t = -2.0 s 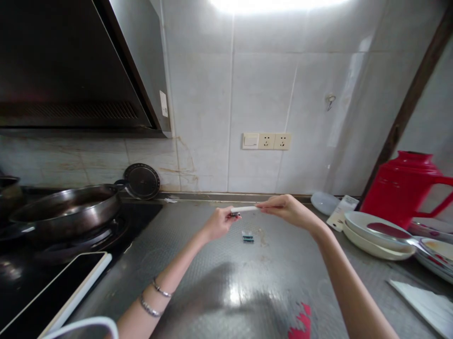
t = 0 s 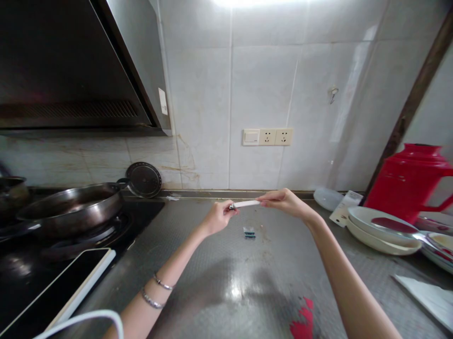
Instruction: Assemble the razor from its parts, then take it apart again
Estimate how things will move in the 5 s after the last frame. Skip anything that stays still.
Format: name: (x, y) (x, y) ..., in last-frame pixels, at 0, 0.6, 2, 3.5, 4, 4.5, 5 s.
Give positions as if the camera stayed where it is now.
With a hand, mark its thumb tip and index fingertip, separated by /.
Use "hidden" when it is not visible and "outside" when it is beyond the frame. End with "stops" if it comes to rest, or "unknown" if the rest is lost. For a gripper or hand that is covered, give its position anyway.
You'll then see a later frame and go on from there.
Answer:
white toothbrush: (258, 202) (255, 201) (260, 201) (266, 193) (262, 189) (257, 228) (256, 223)
right hand: (261, 205)/(255, 202) (260, 204)/(253, 201) (267, 202)/(258, 199) (270, 196)/(263, 193) (265, 194)/(262, 179) (257, 229)/(255, 214) (254, 229)/(254, 214)

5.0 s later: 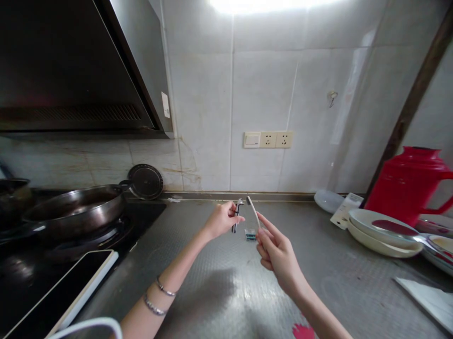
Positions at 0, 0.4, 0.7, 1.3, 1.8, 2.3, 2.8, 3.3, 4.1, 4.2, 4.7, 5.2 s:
white toothbrush: (259, 225) (256, 224) (257, 222) (251, 223) (253, 214) (250, 215) (246, 220) (255, 215) (256, 216) (257, 214) (260, 205) (276, 196)
right hand: (257, 232)/(256, 217) (254, 229)/(254, 214) (254, 229)/(255, 213) (250, 229)/(248, 212) (256, 228)/(249, 210) (255, 227)/(246, 210) (255, 229)/(245, 213) (259, 227)/(251, 210) (258, 225)/(254, 208) (257, 223)/(253, 207) (261, 211)/(257, 195) (277, 201)/(270, 196)

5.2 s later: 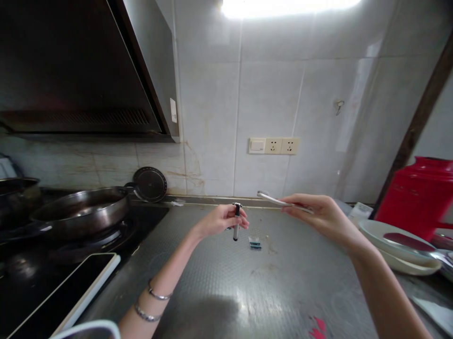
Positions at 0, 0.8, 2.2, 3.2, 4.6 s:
black and silver razor handle: (236, 222) (243, 223) (241, 234) (241, 224) (239, 218)
white toothbrush: (285, 204) (273, 228) (273, 217) (273, 215) (262, 223)
left hand: (245, 221)/(246, 218) (248, 231)/(251, 231) (250, 234)/(252, 235) (250, 227)/(249, 227) (241, 220)/(245, 221)
right hand: (286, 210)/(277, 204) (276, 232)/(273, 233) (269, 220)/(284, 230) (273, 217)/(283, 229) (261, 222)/(276, 234)

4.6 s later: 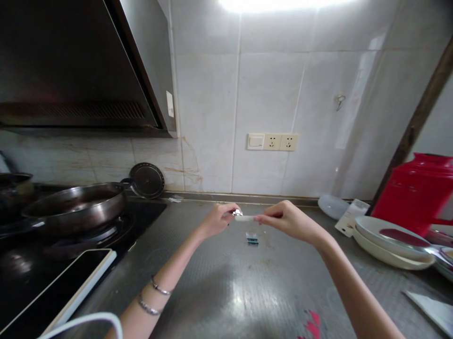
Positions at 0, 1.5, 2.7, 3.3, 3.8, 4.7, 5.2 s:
white toothbrush: (259, 218) (241, 231) (234, 243) (240, 232) (235, 244) (251, 230) (247, 241)
right hand: (258, 217)/(273, 230) (238, 222)/(234, 231) (234, 225)/(231, 238) (239, 220)/(235, 232) (234, 225)/(232, 238) (246, 218)/(245, 230) (244, 225)/(243, 238)

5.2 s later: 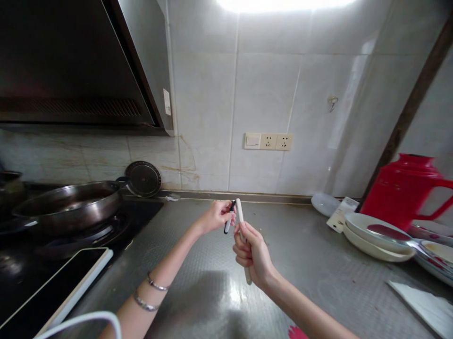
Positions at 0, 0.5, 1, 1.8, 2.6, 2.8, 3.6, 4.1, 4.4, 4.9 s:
black and silver razor handle: (229, 218) (226, 220) (229, 230) (230, 236) (232, 241) stops
white toothbrush: (243, 237) (251, 202) (244, 210) (243, 216) (246, 216) (245, 219) (250, 219) (248, 221) (248, 220) (251, 218)
left hand: (235, 215)/(235, 214) (235, 214)/(230, 216) (237, 226)/(231, 228) (237, 229)/(232, 230) (240, 237)/(234, 236) stops
right hand: (240, 222)/(240, 234) (249, 199)/(243, 206) (241, 209)/(244, 219) (239, 213)/(244, 223) (240, 215)/(248, 224) (240, 216)/(248, 225) (244, 217)/(252, 228) stops

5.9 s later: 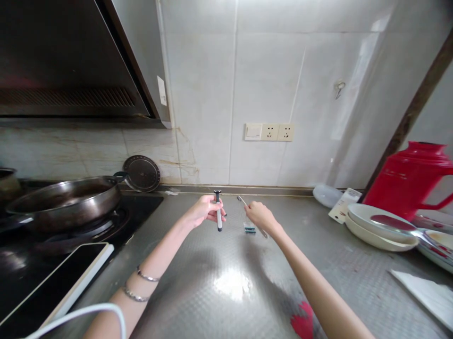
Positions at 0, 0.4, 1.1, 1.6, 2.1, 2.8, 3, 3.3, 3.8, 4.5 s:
black and silver razor handle: (219, 211) (219, 211) (220, 213) (219, 213) (225, 216) (233, 221) (233, 221) (232, 222) (232, 221) (231, 213)
white toothbrush: (251, 215) (241, 236) (237, 246) stops
teal razor blade cartridge: (250, 229) (250, 229) (250, 229) (250, 229) (250, 229) (250, 229) (250, 229) (250, 227) (250, 226) (246, 206)
left hand: (226, 206)/(221, 205) (225, 206)/(222, 206) (226, 208)/(222, 207) (226, 207)/(222, 207) (233, 212)/(227, 211) (242, 219)/(238, 218) (242, 219)/(238, 218) (241, 219)/(237, 217) (240, 219)/(237, 217) (239, 210)/(236, 206)
right hand: (246, 207)/(248, 214) (238, 225)/(239, 228) (236, 232)/(236, 233) (254, 222)/(252, 224) (253, 227)/(250, 227) (252, 229)/(250, 230) (252, 230)/(250, 230) (253, 227)/(251, 230) (255, 225)/(251, 228) (251, 207)/(248, 211)

